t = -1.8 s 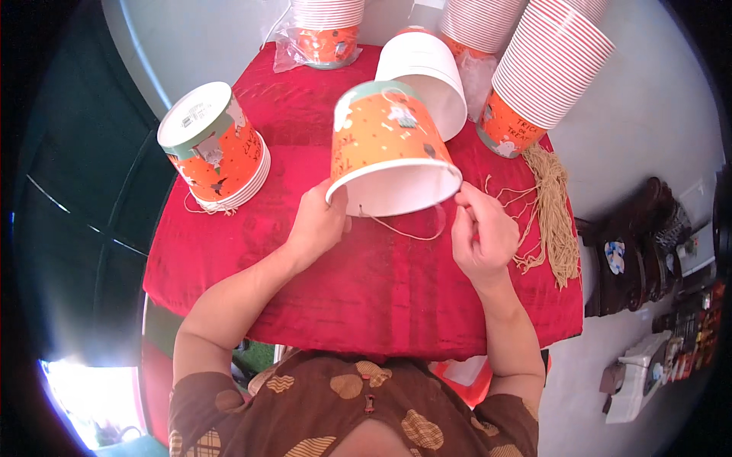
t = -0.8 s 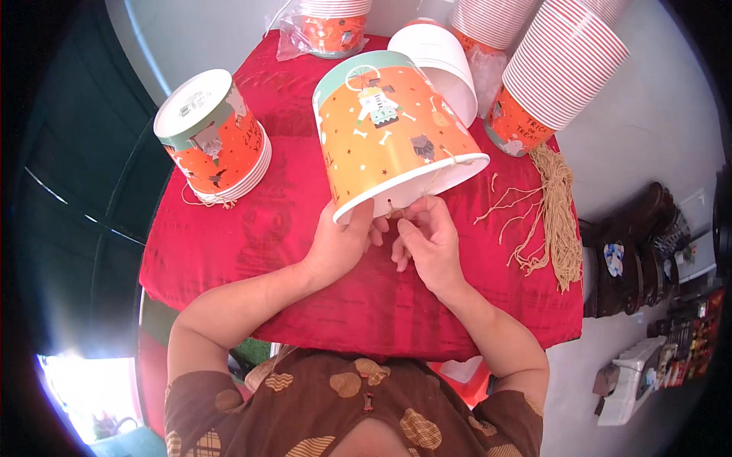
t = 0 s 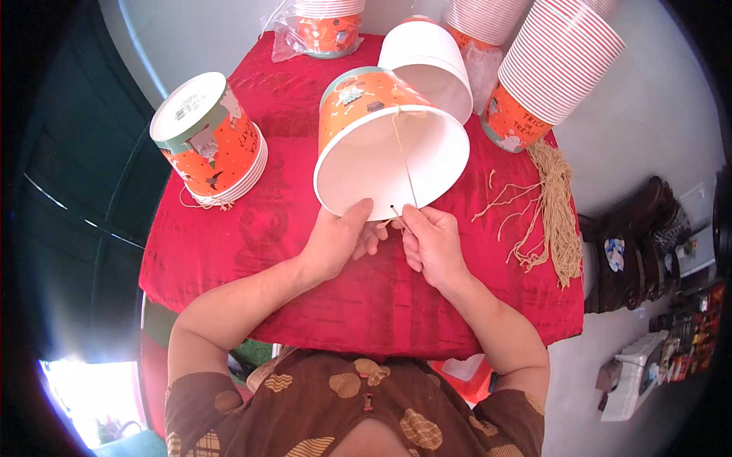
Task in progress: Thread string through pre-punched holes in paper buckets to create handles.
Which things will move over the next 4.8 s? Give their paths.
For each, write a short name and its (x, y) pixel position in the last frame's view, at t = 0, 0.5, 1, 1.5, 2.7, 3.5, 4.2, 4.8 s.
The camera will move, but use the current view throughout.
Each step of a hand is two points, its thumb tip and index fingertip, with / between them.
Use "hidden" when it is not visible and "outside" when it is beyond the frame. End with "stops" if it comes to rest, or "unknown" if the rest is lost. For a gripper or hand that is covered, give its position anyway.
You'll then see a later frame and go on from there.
orange Halloween paper bucket: (387, 142) (380, 148) (380, 150) (381, 151) (392, 148) (393, 149) (373, 170) (380, 164)
tan twine string: (412, 187) (407, 187) (403, 190) (403, 194) (409, 190) (433, 181) (422, 189) (442, 194)
left hand: (367, 200)/(380, 207) (373, 199)/(386, 221) (384, 222)/(387, 226) (377, 224)/(380, 231) (372, 228)/(379, 232) (341, 205)/(350, 188) (350, 191)/(366, 149) (357, 198)/(370, 152)
right hand: (408, 203)/(397, 225) (405, 206)/(396, 228) (398, 215)/(393, 232) (397, 227)/(394, 235) (404, 226)/(397, 237) (425, 202)/(423, 223) (435, 191)/(428, 196) (478, 184)/(470, 180)

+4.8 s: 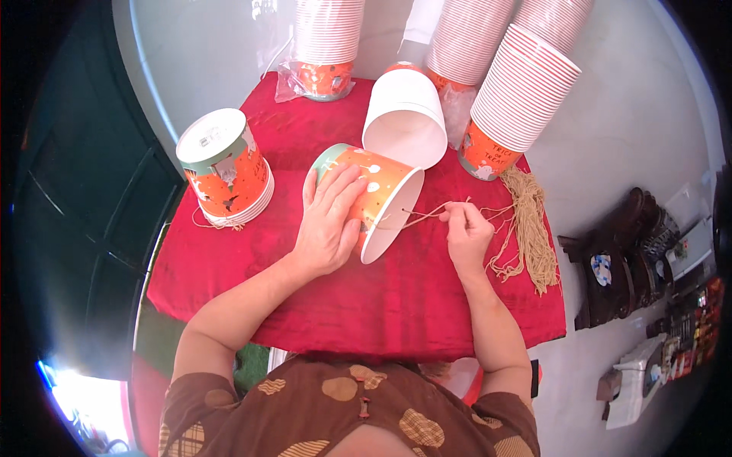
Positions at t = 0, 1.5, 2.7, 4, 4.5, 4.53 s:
orange Halloween paper bucket: (371, 192) (377, 167) stops
tan twine string: (424, 218) (401, 196) (393, 201) (391, 201) (404, 208) (417, 213)
left hand: (352, 220)/(363, 182) (387, 203)/(400, 185) (384, 196)/(385, 191) (381, 197)/(384, 194) (379, 197)/(377, 195) (379, 197)/(378, 195)
right hand: (454, 207)/(447, 205) (397, 207)/(404, 205) (399, 207)/(395, 213) (395, 203)/(388, 212) (418, 199)/(415, 196) (425, 194)/(423, 191)

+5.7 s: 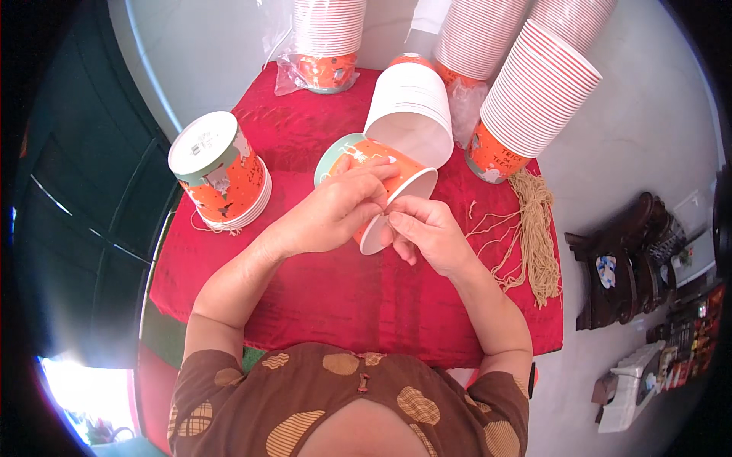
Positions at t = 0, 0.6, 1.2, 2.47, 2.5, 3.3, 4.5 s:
orange Halloween paper bucket: (379, 181) (378, 181) (378, 181) (380, 184) (380, 184) (382, 185) (384, 197)
tan twine string: (384, 213) (383, 212) (381, 212) (382, 215) (381, 215) (382, 215) (389, 241)
right hand: (392, 215)/(379, 219) (388, 213)/(381, 217) (388, 211)/(382, 217) (387, 217)/(380, 219) (387, 217)/(380, 218) (390, 218)/(378, 220) (430, 194)/(434, 207)

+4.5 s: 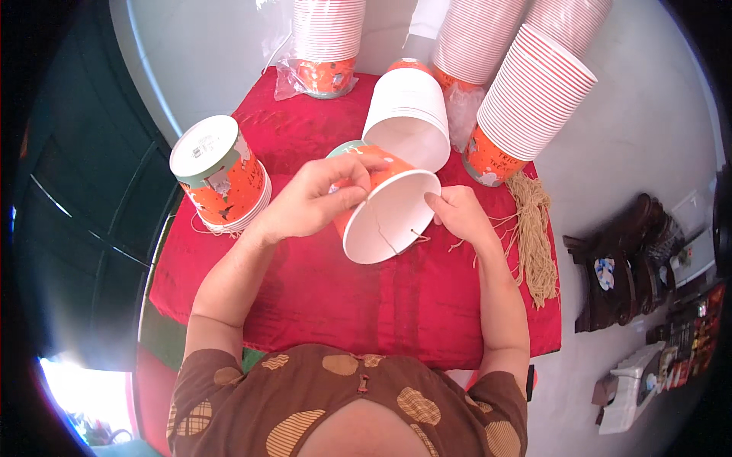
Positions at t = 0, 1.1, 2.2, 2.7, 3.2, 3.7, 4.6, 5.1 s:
orange Halloween paper bucket: (382, 200) (365, 215) (367, 188) (372, 191) (373, 189) (373, 192) (376, 193) (377, 200)
tan twine string: (388, 242) (383, 295) (357, 266) (361, 265) (356, 267) (350, 264) (353, 260) (364, 258)
left hand: (364, 194)/(360, 198) (400, 254)/(395, 247) (365, 192)/(379, 205) (377, 196)/(392, 214) (383, 212)/(388, 222) (379, 215)/(384, 221) (391, 223)/(400, 220) (392, 225)/(396, 228)
right hand: (428, 197)/(432, 209) (387, 237)/(391, 224) (405, 211)/(406, 199) (396, 223)/(402, 216) (397, 225)/(405, 220) (401, 227)/(407, 222) (404, 220)/(409, 217) (410, 212)/(410, 216)

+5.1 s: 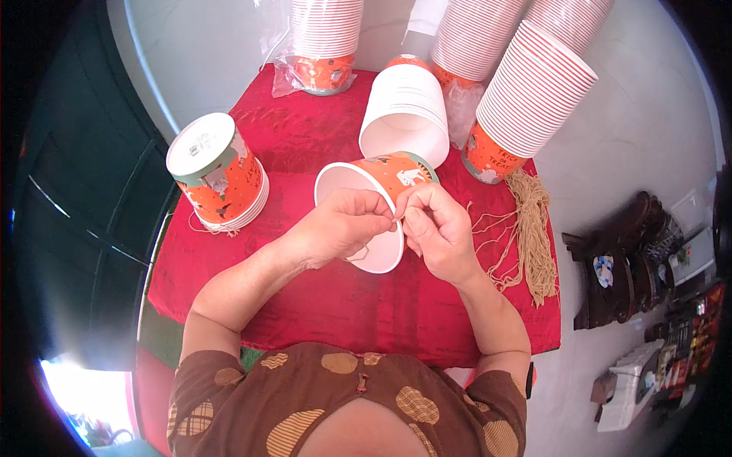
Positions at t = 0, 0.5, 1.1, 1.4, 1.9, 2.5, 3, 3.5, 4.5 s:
orange Halloween paper bucket: (375, 199) (368, 200) (369, 200) (369, 200) (348, 181) (393, 124) (380, 126) (377, 132) (387, 136)
tan twine string: (361, 257) (363, 258) (363, 270) (361, 268) (404, 205) (350, 194) (367, 226) (366, 227) (401, 229)
left hand: (390, 223)/(394, 227) (386, 226)/(393, 229) (388, 226)/(397, 227) (388, 221)/(398, 225) (403, 257)/(411, 253) (229, 231)/(256, 193) (285, 110)/(336, 123) (315, 127)/(340, 123) (306, 124)/(308, 125)
right hand: (408, 210)/(408, 215) (405, 212)/(404, 218) (412, 211)/(413, 220) (400, 261)/(425, 256) (407, 213)/(417, 230) (430, 173)/(419, 197) (418, 182)/(406, 208) (405, 184)/(396, 210) (408, 183)/(398, 203)

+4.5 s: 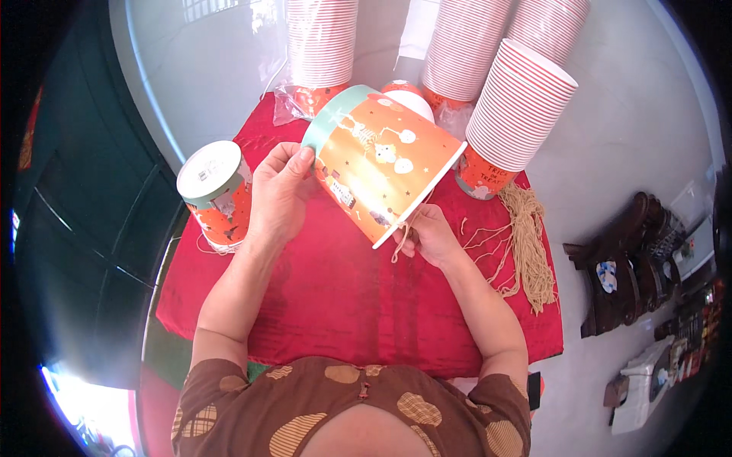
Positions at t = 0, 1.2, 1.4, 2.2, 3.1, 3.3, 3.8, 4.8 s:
orange Halloween paper bucket: (381, 160) (356, 160) (351, 163) (374, 174) (326, 170) (331, 173) (337, 183) (336, 190)
tan twine string: (398, 247) (388, 223) (383, 228) hidden (347, 240) (359, 234) (362, 245) (363, 245)
left hand: (305, 151)/(308, 152) (318, 164)/(294, 166) (320, 166)/(295, 168) (296, 183)/(302, 127) (299, 165)/(287, 165) (299, 157)/(287, 158) (304, 156)/(292, 162) (313, 167)/(303, 171)
right hand: (403, 203)/(394, 223) (396, 213)/(399, 225) (391, 214)/(393, 224) (459, 185)/(443, 194) (422, 192)/(408, 192) (398, 213)/(385, 206) (373, 238)/(365, 236) (367, 237)/(364, 244)

